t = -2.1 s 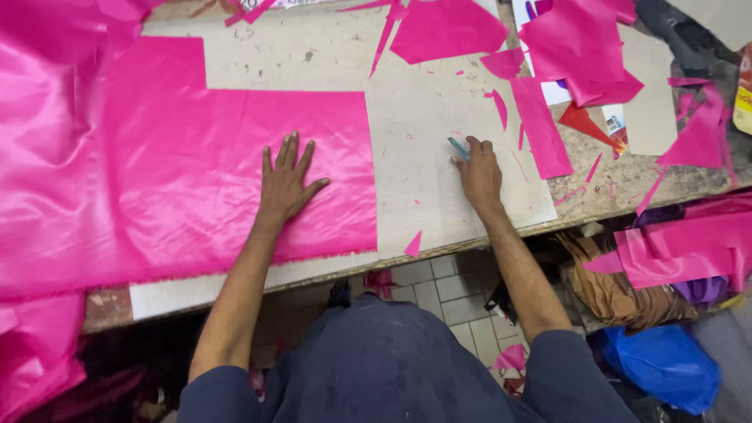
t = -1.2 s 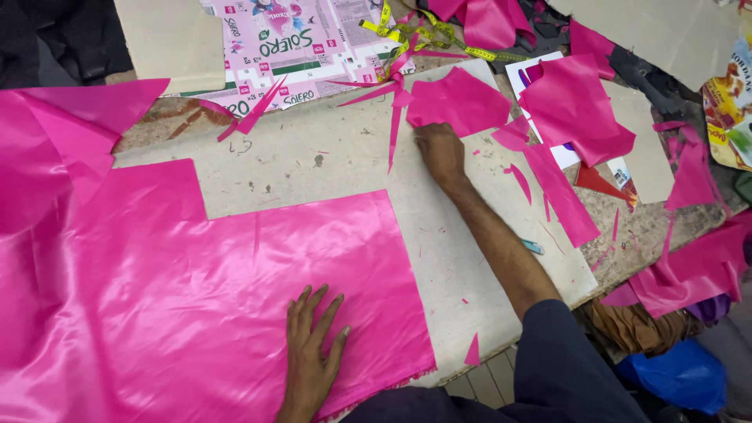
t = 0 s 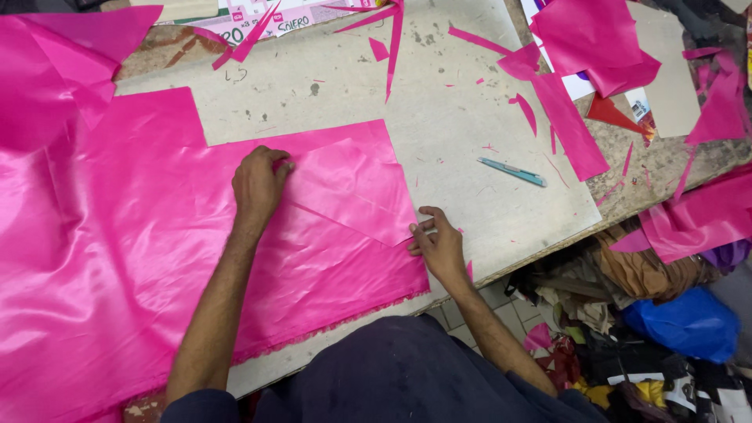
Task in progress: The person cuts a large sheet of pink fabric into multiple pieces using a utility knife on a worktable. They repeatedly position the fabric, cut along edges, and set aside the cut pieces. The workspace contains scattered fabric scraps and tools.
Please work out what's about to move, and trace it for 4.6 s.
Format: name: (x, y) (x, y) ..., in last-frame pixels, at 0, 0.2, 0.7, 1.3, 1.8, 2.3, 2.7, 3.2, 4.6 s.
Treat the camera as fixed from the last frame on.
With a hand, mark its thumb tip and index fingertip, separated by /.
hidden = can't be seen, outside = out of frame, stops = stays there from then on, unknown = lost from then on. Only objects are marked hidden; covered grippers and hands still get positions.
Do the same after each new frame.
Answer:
pink fabric template piece: (349, 188) (349, 190) (350, 191) (345, 181) (347, 181) (353, 183) (349, 181) (334, 177) (350, 189)
left hand: (291, 165)/(285, 157) (284, 168)/(281, 164) (287, 172)/(278, 160) (288, 149)/(280, 136) (286, 146)/(284, 142) (299, 155)/(286, 139) (292, 152)/(287, 141) (378, 242)/(383, 189) (291, 149)/(286, 144)
right hand: (412, 227)/(419, 211) (412, 226)/(415, 214) (411, 226)/(416, 210) (395, 225)/(403, 206) (396, 225)/(404, 206) (400, 225)/(409, 207) (397, 226)/(408, 205) (392, 214)/(400, 193) (396, 233)/(392, 222)

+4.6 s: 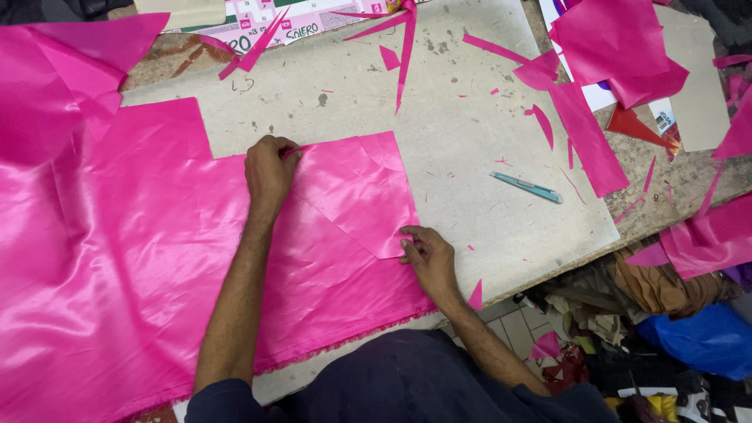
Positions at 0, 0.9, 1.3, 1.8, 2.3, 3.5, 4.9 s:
teal utility knife: (526, 187) (526, 187) (526, 187) (526, 187) (526, 187) (515, 182) (371, 145)
left hand: (298, 154)/(293, 148) (299, 149)/(295, 147) (298, 149)/(295, 148) (299, 148)/(297, 147) (303, 140)/(308, 136) (386, 205)/(344, 140) (372, 187)/(355, 129)
right hand: (404, 243)/(400, 231) (403, 245)/(399, 236) (402, 244)/(399, 235) (404, 244)/(400, 234) (399, 248)/(400, 232) (505, 182)/(494, 165) (366, 141)/(367, 133)

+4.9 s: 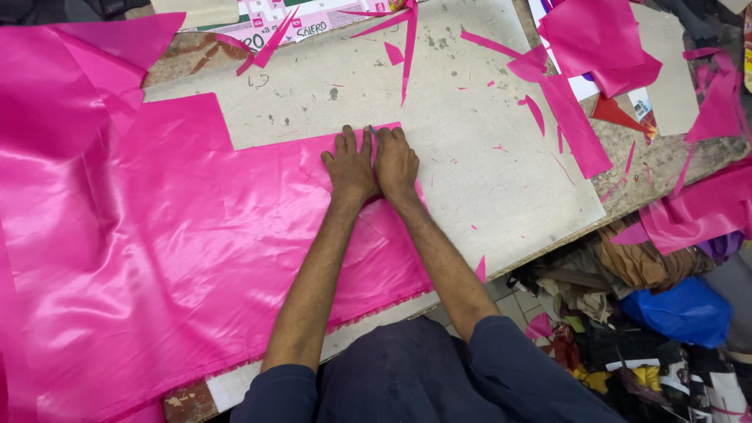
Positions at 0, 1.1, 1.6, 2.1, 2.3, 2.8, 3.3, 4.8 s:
teal utility knife: (383, 139) (395, 155) (411, 162) (433, 138) (473, 101) (441, 147) (555, 181) (435, 165)
left hand: (381, 179)/(364, 125) (393, 197)/(375, 130) (391, 198)/(374, 130) (391, 194)/(369, 118) (391, 193)/(364, 114) (389, 197)/(358, 125) (386, 195)/(368, 159) (352, 177)/(326, 152)
right hand: (377, 135)/(377, 128) (391, 150)/(388, 145) (413, 166)/(402, 153) (421, 136)/(406, 139) (448, 97)/(438, 88) (441, 156)/(435, 148) (564, 183)/(562, 182) (441, 162)/(425, 155)

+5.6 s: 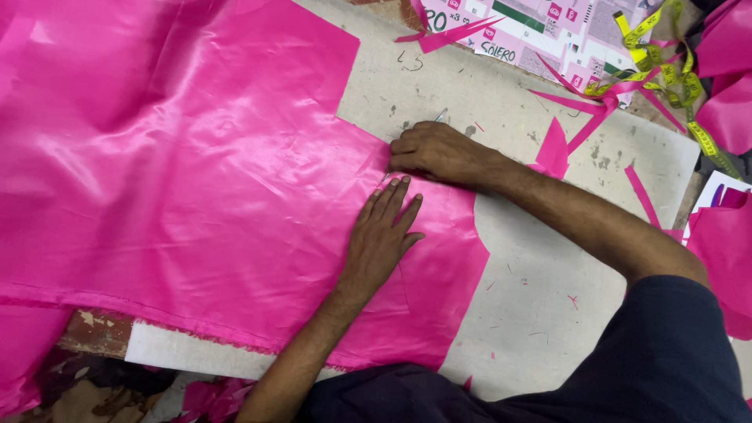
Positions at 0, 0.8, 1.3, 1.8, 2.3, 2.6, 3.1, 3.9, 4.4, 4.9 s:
teal utility knife: (416, 141) (491, 185) (398, 199) (401, 191) (405, 203) (419, 278) (427, 311) (427, 283) (495, 326) (478, 262)
pink fabric template piece: (429, 241) (427, 225) (425, 218) (432, 222) (437, 219) (436, 226) (434, 230) (432, 229) (423, 228) (424, 218)
left hand: (425, 237)/(419, 196) (419, 220)/(417, 194) (393, 175)/(422, 181) (402, 168)/(424, 181) (407, 178)/(421, 178) (403, 182)/(419, 183) (411, 181)/(415, 178) (414, 280)/(420, 262) (409, 270)/(415, 251) (439, 277)/(467, 239)
right hand: (406, 172)/(394, 166) (495, 205)/(496, 185) (395, 213)/(397, 191) (395, 206)/(397, 184) (400, 215)/(401, 198) (415, 295)/(416, 274) (428, 336)/(425, 313) (434, 309)/(422, 294) (507, 357)/(497, 336) (480, 283)/(494, 267)

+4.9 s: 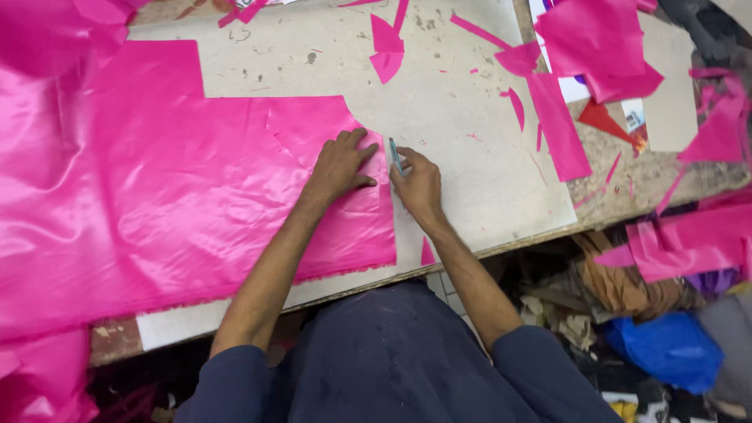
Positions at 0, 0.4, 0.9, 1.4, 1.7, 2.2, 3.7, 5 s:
teal utility knife: (396, 159) (395, 159) (396, 195) (409, 224) (453, 183) (436, 180) (455, 189) (455, 189)
pink fabric template piece: (329, 147) (337, 153) (340, 157) (340, 156) (345, 156) (336, 153) (447, 73) (429, 83)
pink fabric panel: hidden hidden hidden hidden (347, 163) (339, 159) (447, 100) (452, 98)
left hand: (371, 187)/(374, 145) (382, 205)/(386, 143) (385, 208)/(389, 144) (385, 207)/(389, 139) (340, 120)/(322, 75) (317, 120)/(310, 96) (442, 40)/(440, 31) (372, 75)/(376, 71)
right hand: (393, 165)/(397, 148) (391, 162)/(396, 147) (390, 197)/(395, 178) (405, 227)/(403, 210) (450, 188)/(455, 172) (419, 183)/(420, 157) (450, 146)/(472, 111) (481, 127)/(470, 112)

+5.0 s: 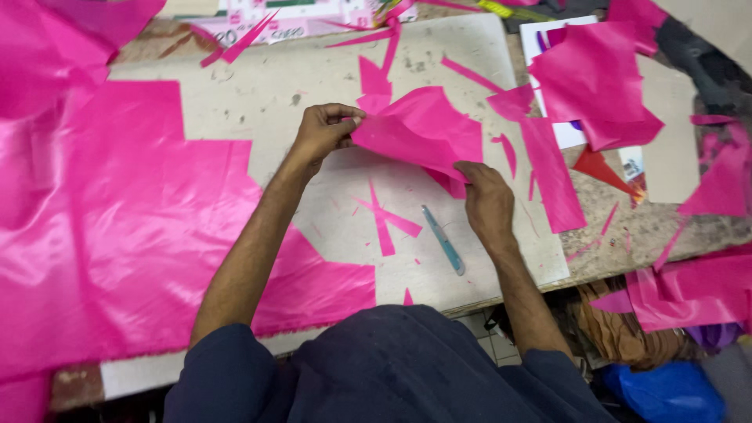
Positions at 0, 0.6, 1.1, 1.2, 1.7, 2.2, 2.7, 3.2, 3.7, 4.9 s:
pink fabric template piece: (417, 132) (268, 245) (284, 248) (286, 246) (280, 250) (278, 252) (274, 251) (275, 246) (275, 254) (276, 247)
left hand: (358, 122)/(363, 117) (224, 196)/(221, 183) (303, 250)/(270, 209) (304, 253)/(268, 212) (249, 240)/(218, 232) (248, 241)/(224, 235) (199, 258)/(165, 248) (246, 243)/(211, 235) (230, 243)/(218, 242) (304, 251)/(275, 215)
right hand: (470, 178)/(459, 163) (314, 273)/(314, 243) (322, 276)/(326, 237) (322, 274)/(327, 237) (341, 299)/(340, 277) (340, 301)/(336, 291) (339, 301)/(331, 291) (337, 295)/(330, 288) (334, 298)/(329, 290) (437, 247)/(445, 230)

